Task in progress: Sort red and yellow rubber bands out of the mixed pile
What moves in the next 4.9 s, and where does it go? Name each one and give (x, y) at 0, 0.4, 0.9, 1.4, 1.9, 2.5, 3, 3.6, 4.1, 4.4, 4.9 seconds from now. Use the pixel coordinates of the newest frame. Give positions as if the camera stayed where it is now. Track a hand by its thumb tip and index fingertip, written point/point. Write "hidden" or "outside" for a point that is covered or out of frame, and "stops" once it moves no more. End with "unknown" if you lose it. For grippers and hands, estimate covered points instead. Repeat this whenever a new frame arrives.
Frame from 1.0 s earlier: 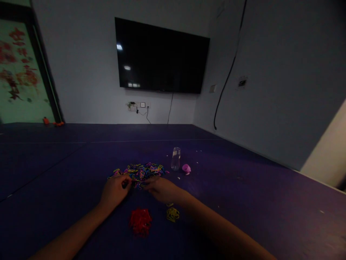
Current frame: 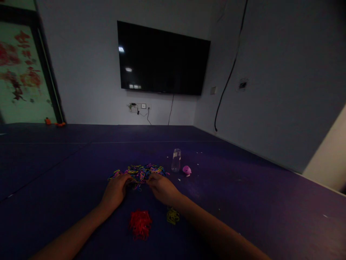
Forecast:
left hand: (126, 182)/(133, 181) (124, 176)/(126, 173) (131, 181)/(138, 173) (126, 177)/(132, 170) (126, 175)/(128, 165) (124, 174)/(124, 167) (126, 178)/(129, 168) (126, 178)/(129, 170) (126, 176)/(128, 169) (126, 175)/(127, 169) (127, 179)/(131, 173)
right hand: (153, 187)/(146, 190) (157, 180)/(155, 180) stops

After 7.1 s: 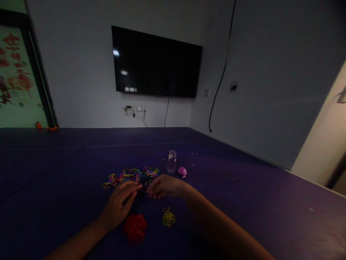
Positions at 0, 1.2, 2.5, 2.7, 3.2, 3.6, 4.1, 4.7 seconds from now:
left hand: (135, 193)/(143, 188) (128, 186)/(133, 187) (132, 186)/(136, 185) (133, 190)/(138, 188) (131, 187)/(136, 187) (129, 185)/(132, 184) (131, 188)/(135, 192) (134, 191)/(141, 189)
right hand: (147, 196)/(147, 196) (153, 177)/(153, 183) (153, 186)/(148, 187) (153, 186)/(148, 187) (154, 186)/(148, 187) (154, 184)/(148, 185) (154, 184)/(148, 185) (145, 186)/(143, 175)

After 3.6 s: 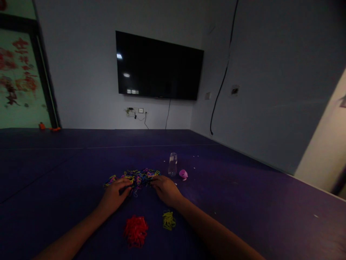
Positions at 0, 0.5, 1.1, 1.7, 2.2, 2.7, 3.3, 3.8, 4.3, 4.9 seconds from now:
yellow rubber band: hidden hidden hidden hidden (149, 194) (149, 194) (151, 201) (153, 202) (159, 208) hidden
yellow rubber band: hidden hidden hidden hidden (162, 203) (160, 218) stops
left hand: (130, 186)/(133, 186) (132, 189)/(135, 194) (134, 193)/(141, 191) (136, 199)/(147, 195) (135, 197)/(145, 193) (132, 190)/(130, 197) (128, 194)/(127, 196) (125, 188)/(130, 187) (126, 189)/(132, 184) (126, 188)/(134, 184)
right hand: (155, 186)/(149, 187) (154, 186)/(149, 187) (146, 188)/(144, 177) (141, 191)/(138, 189) (162, 205)/(158, 203) (159, 195)/(153, 194) (157, 197)/(149, 203) (160, 199)/(150, 205) (163, 211)/(154, 213) (165, 208)/(159, 212)

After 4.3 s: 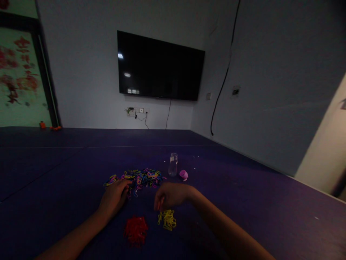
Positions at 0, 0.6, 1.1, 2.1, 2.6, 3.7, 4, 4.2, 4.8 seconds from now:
left hand: (127, 189)/(133, 184) (126, 188)/(134, 184) (125, 189)/(134, 185) (134, 192)/(141, 186) (134, 192)/(141, 187) (134, 189)/(139, 189) (130, 190)/(135, 189) (128, 191)/(132, 190) (125, 193)/(134, 193)
right hand: (163, 211)/(154, 213) (165, 209)/(159, 213) (162, 202)/(156, 205) (148, 194)/(145, 201) (156, 213)/(161, 218) (177, 194)/(179, 206) (176, 195)/(176, 208) (180, 191)/(181, 202) (178, 193)/(182, 204)

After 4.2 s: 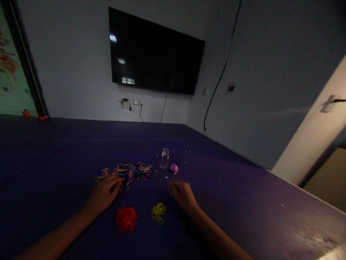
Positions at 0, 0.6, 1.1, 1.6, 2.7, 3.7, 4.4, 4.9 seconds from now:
left hand: (121, 183)/(125, 182) (118, 185)/(127, 184) (135, 183)/(139, 176) (138, 180)/(140, 179) (140, 183)/(142, 177) stops
right hand: (170, 183)/(170, 193) (169, 185)/(171, 194) (153, 177)/(143, 172) (156, 175)/(146, 173) (151, 176)/(144, 172) (153, 177)/(146, 178) (151, 177)/(144, 175) (153, 175)/(144, 171)

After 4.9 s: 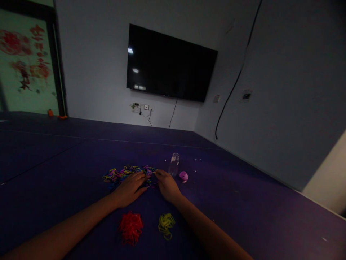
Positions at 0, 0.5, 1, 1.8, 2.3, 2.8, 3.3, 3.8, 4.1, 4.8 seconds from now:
left hand: (146, 189)/(150, 181) (146, 188)/(151, 178) (146, 191)/(155, 181) (146, 190)/(152, 184) (145, 188)/(153, 180) (145, 190)/(155, 181) (144, 189)/(155, 183) (147, 197)/(149, 197) (147, 195)/(149, 197) (146, 189)/(150, 189)
right hand: (160, 181)/(151, 176) (160, 181)/(150, 176) (156, 180)/(148, 180) (160, 178)/(153, 178) (160, 178)/(155, 178) (157, 179)/(148, 177) (159, 180)/(150, 179) (170, 214)/(162, 210) (159, 185)/(157, 187) (157, 181)/(153, 176)

